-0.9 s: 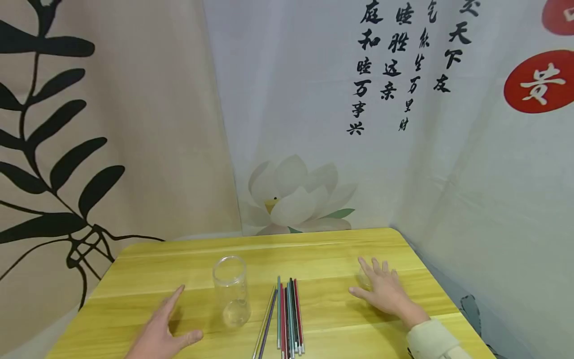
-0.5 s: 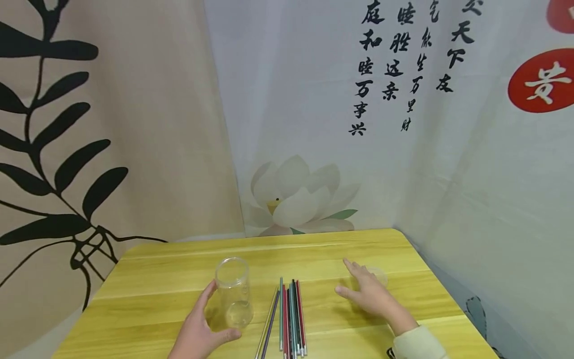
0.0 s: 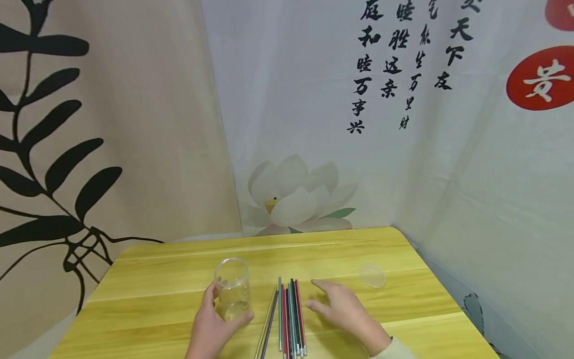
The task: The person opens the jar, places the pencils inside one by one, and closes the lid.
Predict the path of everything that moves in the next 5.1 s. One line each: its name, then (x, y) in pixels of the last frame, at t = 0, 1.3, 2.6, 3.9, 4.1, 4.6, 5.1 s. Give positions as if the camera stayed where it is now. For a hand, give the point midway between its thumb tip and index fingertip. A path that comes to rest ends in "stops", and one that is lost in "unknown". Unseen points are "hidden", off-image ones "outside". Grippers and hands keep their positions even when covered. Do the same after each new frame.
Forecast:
red pencil: (300, 315) (302, 316) (307, 283) (310, 283) (303, 275) (300, 279) (300, 269)
right hand: (304, 291) (294, 298) (300, 266) (303, 267) (297, 261) (291, 275) (293, 251)

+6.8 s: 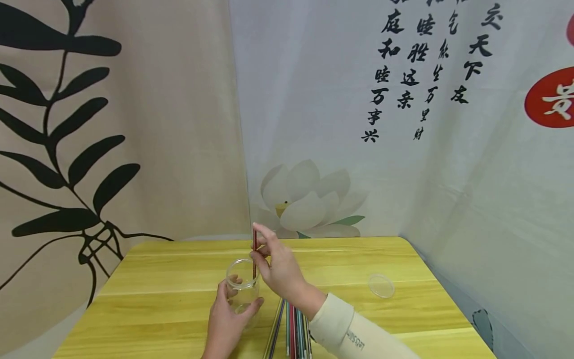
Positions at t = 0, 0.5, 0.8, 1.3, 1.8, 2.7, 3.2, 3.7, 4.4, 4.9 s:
red pencil: (255, 255) (253, 272) (251, 276) (252, 282) (248, 285) stops
right hand: (248, 239) (240, 254) (239, 259) (238, 265) stops

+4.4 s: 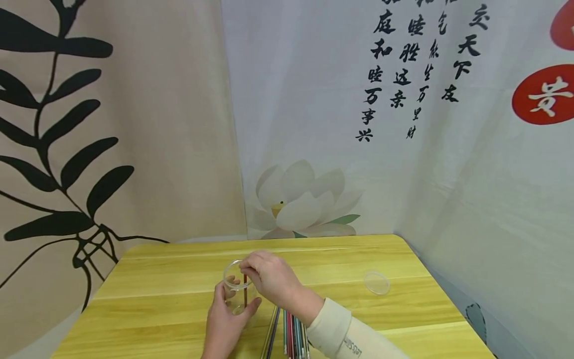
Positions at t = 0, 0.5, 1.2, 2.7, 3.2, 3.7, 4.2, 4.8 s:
right hand: (236, 268) (236, 264) (241, 263) (269, 311) (263, 315) (260, 310) stops

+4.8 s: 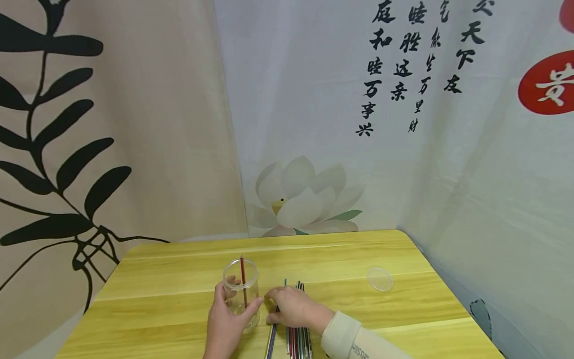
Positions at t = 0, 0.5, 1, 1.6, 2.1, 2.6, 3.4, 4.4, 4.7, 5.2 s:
dark blue pencil: (274, 331) (274, 331) (274, 331) (274, 332) (277, 332) (283, 346) hidden (251, 252) (248, 280) (245, 291)
right hand: (260, 310) (260, 311) (260, 315) (258, 323) (259, 333) (265, 321) unknown

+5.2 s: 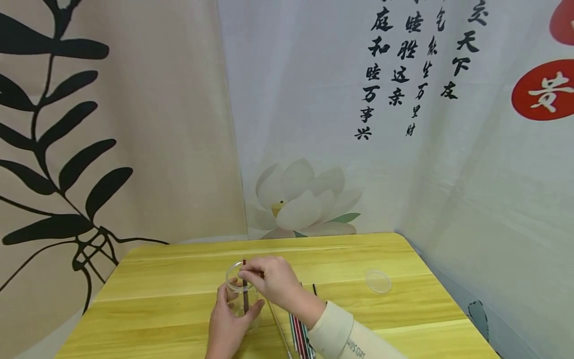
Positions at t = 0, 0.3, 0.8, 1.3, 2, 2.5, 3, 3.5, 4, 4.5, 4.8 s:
yellow pencil: (279, 325) (279, 325) (279, 325) (279, 325) (279, 325) (279, 325) (278, 334) (278, 340) (269, 325) (280, 258) (286, 235)
right hand: (234, 274) (234, 276) (233, 277) (233, 278) (248, 258) (262, 309) (262, 319) (266, 312) (263, 321) (271, 254) (286, 221)

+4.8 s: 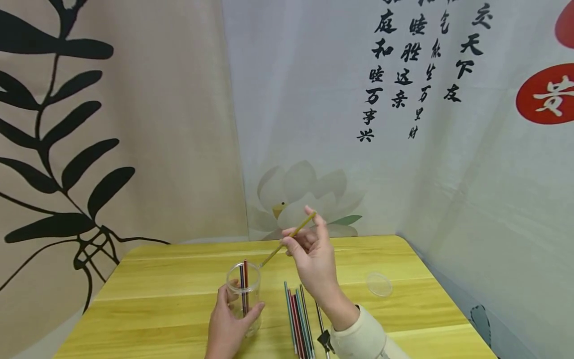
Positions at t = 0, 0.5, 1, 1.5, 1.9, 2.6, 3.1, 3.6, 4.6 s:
yellow pencil: (287, 240) (262, 260) (249, 287) (243, 297) (243, 297) (248, 289) stops
right hand: (287, 223) (259, 247) (239, 272) (234, 288) (233, 289) (241, 281) (241, 281) (242, 283) (278, 285)

